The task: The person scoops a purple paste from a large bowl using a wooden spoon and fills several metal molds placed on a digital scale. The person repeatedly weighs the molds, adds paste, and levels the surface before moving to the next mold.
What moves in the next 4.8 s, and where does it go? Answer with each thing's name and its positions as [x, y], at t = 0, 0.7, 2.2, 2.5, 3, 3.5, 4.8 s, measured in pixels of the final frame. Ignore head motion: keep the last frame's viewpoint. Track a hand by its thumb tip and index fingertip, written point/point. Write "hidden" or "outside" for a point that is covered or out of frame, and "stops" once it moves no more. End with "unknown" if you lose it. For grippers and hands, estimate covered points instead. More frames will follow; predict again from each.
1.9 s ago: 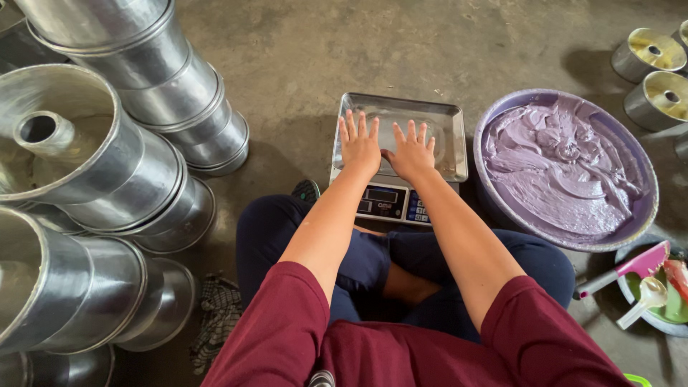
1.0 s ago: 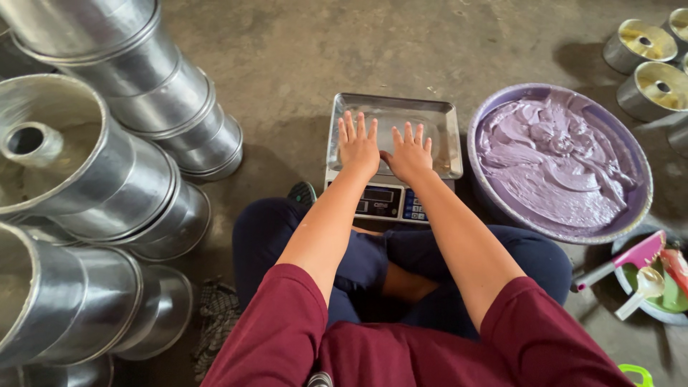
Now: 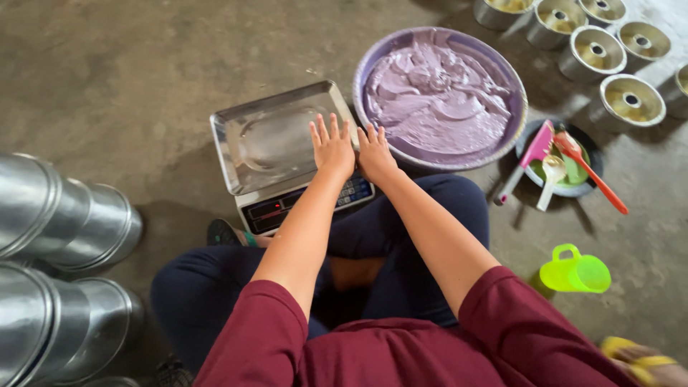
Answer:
left hand: [345, 147]/[346, 120] [363, 152]/[364, 127] [224, 163]/[202, 143] [193, 179]/[158, 164] [140, 200]/[113, 190] [137, 234]/[127, 223] [287, 154]/[285, 146]
right hand: [356, 155]/[361, 129] [373, 164]/[379, 138] [238, 164]/[235, 133] [200, 180]/[188, 151] [145, 197]/[150, 191] [131, 215]/[150, 212] [296, 152]/[301, 157]

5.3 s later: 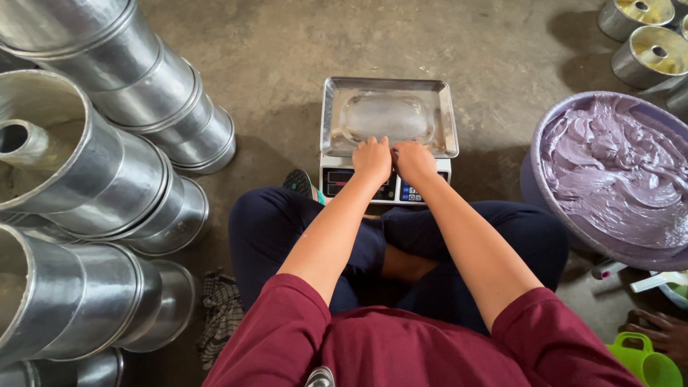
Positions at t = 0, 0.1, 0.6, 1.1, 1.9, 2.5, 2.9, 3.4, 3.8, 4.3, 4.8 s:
large purple bowl of paste: [618, 178] [618, 178] [618, 178] [618, 178] [618, 178] [618, 178] [618, 178] [618, 178] [618, 178] [634, 191] [615, 196]
left hand: [383, 152]/[383, 146] [382, 152]/[382, 146] [379, 151]/[379, 144] [377, 151]/[377, 143] [378, 150]/[379, 141] [379, 151]/[379, 142] [380, 152]/[381, 141] [424, 159]/[429, 147] [493, 181]/[501, 170] [547, 186]/[529, 157] [526, 190]/[518, 179]
right hand: [391, 152]/[395, 157] [390, 152]/[394, 156] [388, 152]/[391, 157] [387, 152]/[392, 157] [388, 152]/[390, 155] [389, 153]/[392, 153] [390, 153]/[394, 156] [436, 162]/[433, 158] [512, 188]/[507, 187] [625, 244]/[669, 245] [626, 280]/[639, 273]

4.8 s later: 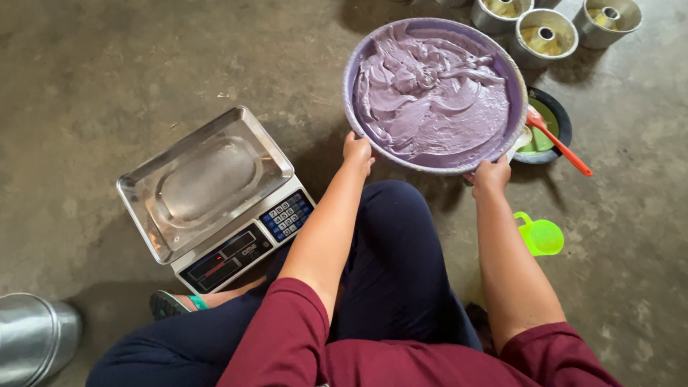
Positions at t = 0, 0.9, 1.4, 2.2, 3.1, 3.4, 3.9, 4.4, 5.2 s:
large purple bowl of paste: [435, 96] [371, 84] [353, 86] [361, 89] [344, 90] stops
black bowl of green paste: [539, 127] [539, 127] [539, 127] [539, 127] [539, 127] [539, 127] [539, 127] [538, 120] [527, 150]
left hand: [368, 137]/[359, 129] [327, 148]/[330, 144] [319, 155]/[320, 152] [341, 163]/[340, 160] [321, 148]/[302, 133] [386, 136]/[377, 118] [493, 170]/[493, 153] [517, 182]/[518, 163] [471, 170]/[473, 156]
right hand: [482, 160]/[488, 146] [435, 133]/[437, 121] [424, 131]/[425, 115] [442, 129]/[454, 111] [366, 135]/[363, 132] [424, 139]/[420, 136] [513, 173]/[512, 170] [523, 165]/[524, 162] [497, 177]/[498, 176]

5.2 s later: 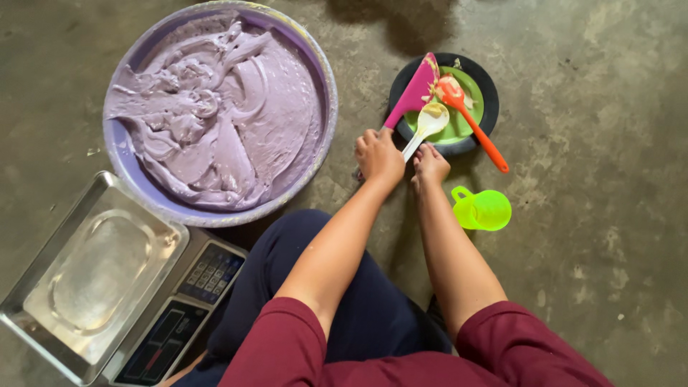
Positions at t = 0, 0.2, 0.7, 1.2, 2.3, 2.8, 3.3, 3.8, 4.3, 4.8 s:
cream-colored spoon: [428, 126] [428, 126] [412, 156] [380, 122] outside outside [99, 241] [274, 151] [331, 131] [371, 124]
pink spatula with gray handle: [409, 99] [405, 111] [403, 120] [380, 130] [380, 130] [380, 130] [380, 130] [393, 123] [397, 132] [426, 171]
black bowl of green paste: [444, 104] [440, 115] [424, 126] stops
left hand: [391, 147]/[388, 132] [388, 160]/[375, 143] [397, 167]/[376, 138] [356, 143]/[341, 115] [101, 318]/[111, 306] [124, 282]/[140, 276] [220, 202]/[241, 196] [323, 158]/[330, 163] [349, 144]/[360, 151] [372, 143]/[383, 145]
right hand: [424, 142]/[426, 139] [414, 154]/[423, 154] [404, 168]/[421, 164] [378, 143]/[387, 127] [97, 315]/[93, 294] [129, 285]/[122, 274] [310, 152]/[302, 138] [364, 165]/[373, 167] [380, 161]/[379, 168] [454, 227]/[453, 194]

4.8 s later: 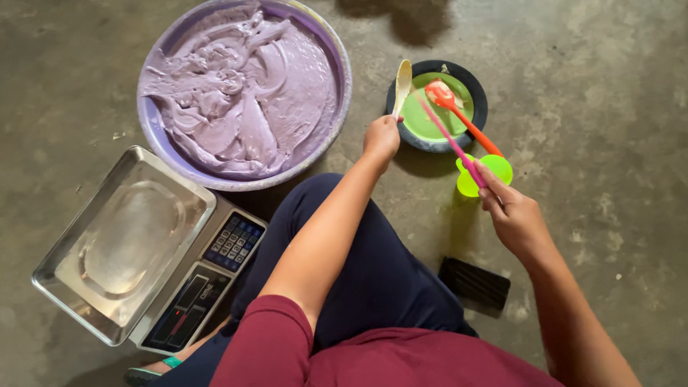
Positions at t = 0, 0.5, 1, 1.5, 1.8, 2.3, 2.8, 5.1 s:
cream-colored spoon: [402, 88] [419, 96] [415, 93] [401, 82] [411, 101] [409, 106] [393, 101] outside
pink spatula with gray handle: [450, 140] [454, 123] [452, 127] [439, 141] [454, 129] [455, 140] [427, 126] hidden
left hand: [391, 117]/[402, 120] [401, 121]/[405, 129] [395, 118]/[403, 129] [388, 119]/[387, 119] [382, 126]/[384, 119] [379, 119]/[383, 118] [370, 132]/[374, 130] unknown
right hand: [481, 192]/[479, 160] [470, 173]/[467, 151] [469, 180]/[472, 154] [464, 193]/[466, 167] [475, 182]/[479, 159] [472, 187]/[475, 165] [438, 178]/[437, 144] outside

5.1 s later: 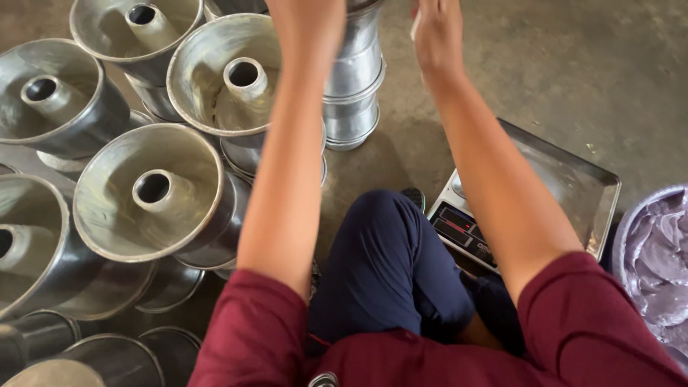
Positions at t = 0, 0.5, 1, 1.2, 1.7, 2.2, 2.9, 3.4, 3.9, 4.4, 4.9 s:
cream-colored spoon: [415, 26] [482, 47] [563, 72] outside outside [638, 207] [679, 254] [674, 251] [599, 239] outside [683, 333]
metal tube cake mold: hidden hidden [485, 64] [537, 149] [558, 284] [542, 196] [556, 198] [556, 198] [545, 201] [552, 216] [568, 231]

